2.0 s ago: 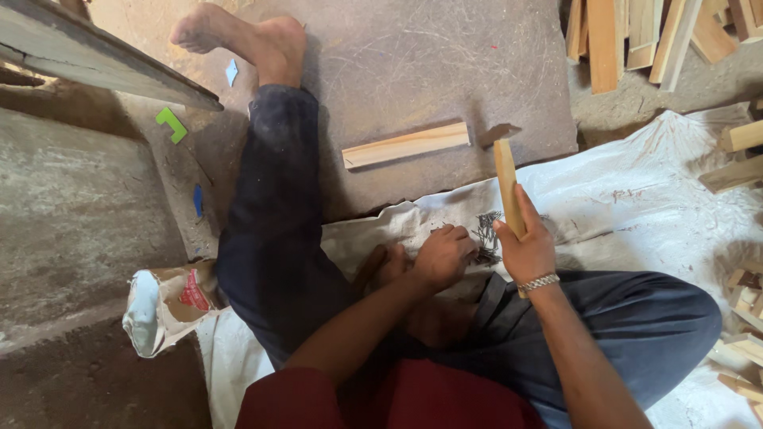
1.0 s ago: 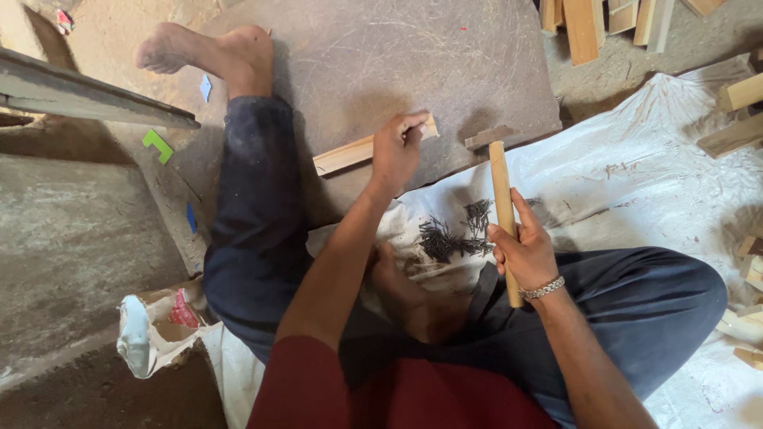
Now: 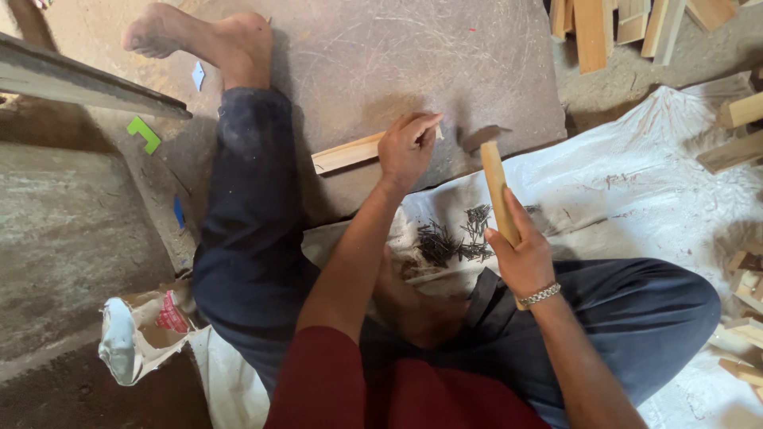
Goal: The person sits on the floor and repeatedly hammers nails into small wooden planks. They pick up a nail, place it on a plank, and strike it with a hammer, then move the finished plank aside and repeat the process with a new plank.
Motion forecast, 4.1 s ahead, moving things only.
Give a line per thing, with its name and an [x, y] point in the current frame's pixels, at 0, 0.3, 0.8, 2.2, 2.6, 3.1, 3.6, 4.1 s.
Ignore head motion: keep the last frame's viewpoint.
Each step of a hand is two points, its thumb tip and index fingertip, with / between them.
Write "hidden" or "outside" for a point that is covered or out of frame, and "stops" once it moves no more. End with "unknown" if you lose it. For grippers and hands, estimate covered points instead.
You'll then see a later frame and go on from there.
wooden-handled hammer: [498, 197] [470, 149] [474, 153] [505, 191] [526, 170] [509, 248] [501, 201] [507, 208]
pale wooden plank: [372, 147] [366, 148] [366, 148] [567, 99] outside hidden hidden hidden
orange-brown wooden plank: [590, 33] [590, 33] [590, 33] [590, 33] [590, 33] outside [608, 60] [419, 133]
left hand: [432, 128]/[437, 114] [429, 129]/[413, 94] [425, 132]/[398, 87] [558, 123]/[554, 108] outside [638, 54]/[592, 31] [571, 89]/[572, 98] [366, 170]/[364, 142]
right hand: [486, 228]/[510, 183] [465, 206]/[483, 161] [465, 202]/[482, 162] [494, 224]/[508, 187] [506, 221]/[508, 194] [501, 223]/[505, 187] [493, 213]/[505, 178] [492, 229]/[516, 194]

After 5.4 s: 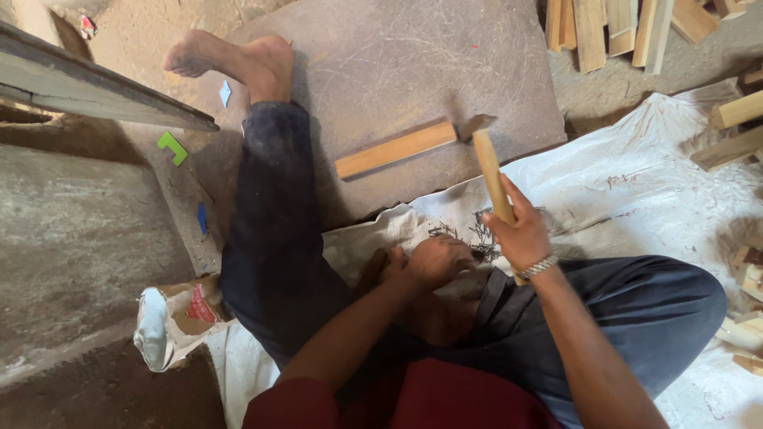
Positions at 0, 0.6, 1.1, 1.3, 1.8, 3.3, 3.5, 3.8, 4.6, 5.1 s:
wooden-handled hammer: [492, 179] [516, 198] [516, 197] [516, 194] [516, 193] [513, 137] [475, 149] [508, 188] [518, 190] [484, 169]
left hand: [471, 266]/[468, 262] [470, 222]/[468, 210] [446, 133]/[451, 123] [450, 119]/[451, 112] [450, 120]/[454, 111] [441, 133]/[416, 88] [438, 132]/[413, 86] [445, 138]/[442, 110] [362, 160]/[346, 148] [464, 260]/[473, 249]
right hand: [485, 218]/[506, 174] [504, 226]/[525, 189] [505, 224]/[524, 187] [506, 222]/[525, 185] [505, 222]/[525, 185] [498, 187]/[521, 157] [485, 196]/[494, 156] [501, 229]/[517, 188] [502, 228]/[527, 187] [479, 211]/[493, 167]

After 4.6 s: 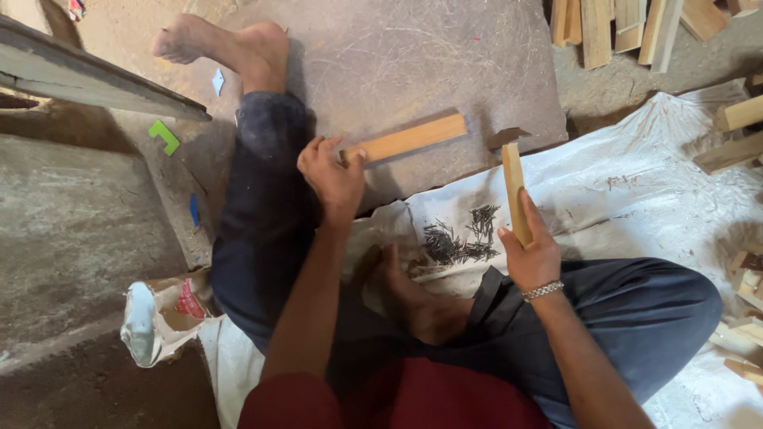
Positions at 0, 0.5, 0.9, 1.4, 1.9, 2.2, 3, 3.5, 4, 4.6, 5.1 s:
wooden-handled hammer: [515, 191] [481, 169] [473, 169] [508, 197] [509, 196] [504, 192] [474, 132] [474, 140] [498, 190] [519, 193] [520, 212]
orange-brown wooden plank: [403, 141] [384, 146] [384, 146] [384, 146] [384, 146] [384, 146] [370, 147] [373, 146] [372, 152] [632, 84] outside
left hand: [359, 157]/[343, 145] [460, 259]/[469, 248] [467, 256]/[468, 251] [433, 151]/[433, 145] [435, 122]/[436, 115] [435, 124]/[434, 117] [432, 129]/[412, 92] [425, 131]/[402, 88] [418, 135]/[411, 104] [594, 116]/[593, 106] [679, 100]/[643, 87]
right hand: [498, 228]/[524, 188] [475, 211]/[490, 167] [470, 214]/[482, 168] [496, 234]/[520, 191] [495, 232]/[519, 190] [492, 228]/[517, 185] [470, 195]/[483, 154] [471, 197]/[485, 161] [487, 224]/[510, 174] [507, 220]/[524, 185] [511, 216]/[513, 187]

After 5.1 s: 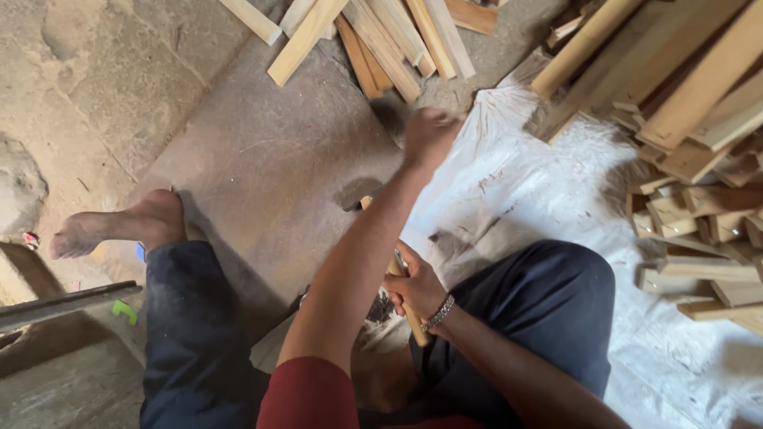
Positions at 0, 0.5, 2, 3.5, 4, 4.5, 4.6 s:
wooden-handled hammer: [396, 269] [403, 280] [352, 253] [387, 260] [386, 257] [368, 259] [345, 250]
light tan wooden plank: [381, 50] [370, 44] [246, 273] stops
left hand: [470, 112]/[447, 111] [420, 89]/[401, 98] [375, 321]/[377, 315] [302, 224]/[298, 217] [302, 216]/[298, 210] [303, 220]/[298, 211] [305, 219]/[292, 207]
right hand: [384, 280]/[384, 247] [381, 279]/[382, 241] [358, 290]/[355, 244] [385, 298]/[394, 248] [385, 295]/[394, 246] [376, 294]/[372, 246] [364, 290]/[351, 248]

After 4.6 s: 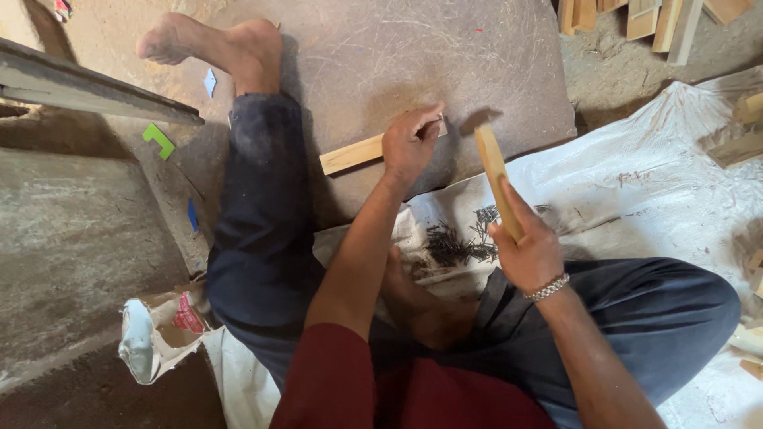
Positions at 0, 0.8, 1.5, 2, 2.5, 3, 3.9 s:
wooden-handled hammer: [496, 176] [473, 152] [467, 135] [473, 143] [514, 194] [514, 197] [469, 177]
light tan wooden plank: [377, 147] [371, 148] [369, 149] [369, 148] [443, 83] [407, 145] [376, 160]
left hand: [438, 122]/[437, 102] [436, 127]/[410, 81] [436, 129]/[405, 79] [421, 130]/[404, 84] [445, 100]/[425, 70] [361, 164]/[344, 151] [468, 264]/[462, 258]
right hand: [489, 225]/[510, 177] [471, 206]/[483, 160] [475, 202]/[487, 153] [478, 216]/[488, 168] [499, 240]/[523, 198] [496, 239]/[522, 198] [466, 225]/[483, 176]

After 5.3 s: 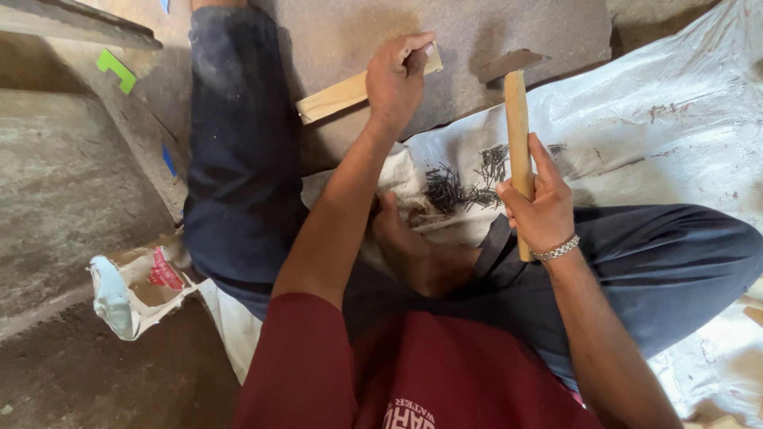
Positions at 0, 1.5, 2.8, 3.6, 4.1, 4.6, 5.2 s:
wooden-handled hammer: [520, 145] [569, 75] [550, 106] [529, 92] [539, 151] [542, 166] [491, 125]
light tan wooden plank: [360, 88] [354, 91] outside hidden hidden hidden hidden
golden wooden plank: outside outside outside outside outside [439, 72] [377, 82]
left hand: [428, 47]/[428, 36] [421, 64]/[389, 7] outside outside [517, 47]/[510, 41] [400, 123]/[398, 115] [448, 216]/[454, 210]
right hand: [499, 188]/[534, 135] [497, 154]/[528, 122] [525, 172]/[542, 130] [509, 184]/[517, 146] [521, 177]/[546, 132] [517, 191]/[557, 149] [478, 182]/[507, 122]

